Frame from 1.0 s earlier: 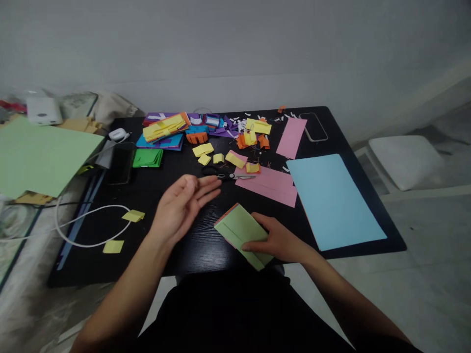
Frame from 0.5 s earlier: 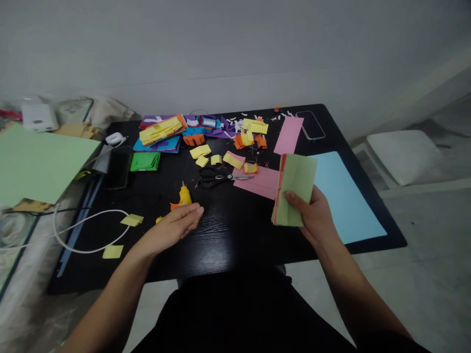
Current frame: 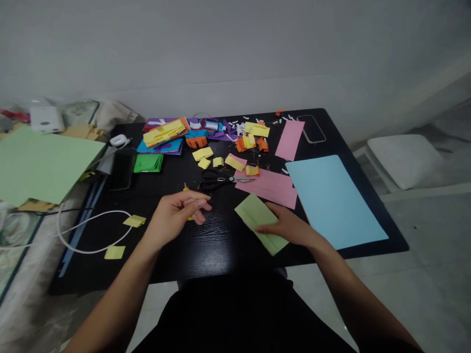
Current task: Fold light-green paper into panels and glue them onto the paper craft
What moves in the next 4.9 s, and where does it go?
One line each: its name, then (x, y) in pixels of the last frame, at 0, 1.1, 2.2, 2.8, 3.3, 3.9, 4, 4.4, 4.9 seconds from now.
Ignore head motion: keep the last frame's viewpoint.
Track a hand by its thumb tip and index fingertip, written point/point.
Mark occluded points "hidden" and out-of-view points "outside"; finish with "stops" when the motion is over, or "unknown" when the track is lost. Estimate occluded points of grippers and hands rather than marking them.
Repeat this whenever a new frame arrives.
light-green folded paper craft: (262, 224) (258, 222) (262, 219) (256, 218) (242, 221) (241, 222) (240, 222) (241, 223) (237, 232)
left hand: (210, 201)/(210, 200) (187, 200)/(201, 183) (247, 237)/(258, 224) (248, 243)/(257, 227) (232, 236)/(238, 221) (233, 241)/(239, 224) (233, 241)/(239, 224) (225, 229)/(225, 214) (233, 226)/(233, 215)
right hand: (256, 228)/(254, 212) (250, 186)/(250, 186) (280, 181)/(278, 176) (260, 235)/(253, 225) (244, 234)/(242, 223) (237, 216)/(226, 204) (238, 217)/(227, 204) (253, 220)/(250, 207) (244, 231)/(247, 211)

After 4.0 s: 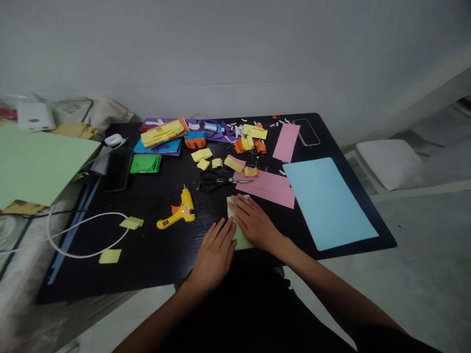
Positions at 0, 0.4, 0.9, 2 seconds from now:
light-green folded paper craft: (241, 223) (242, 223) (240, 232) (231, 215)
left hand: (233, 242)/(239, 225) (226, 230)/(225, 215) (234, 227)/(233, 216) (221, 217)/(224, 207)
right hand: (238, 218)/(227, 205) (253, 221)/(249, 208) (245, 231)/(247, 211) (248, 221)/(251, 224)

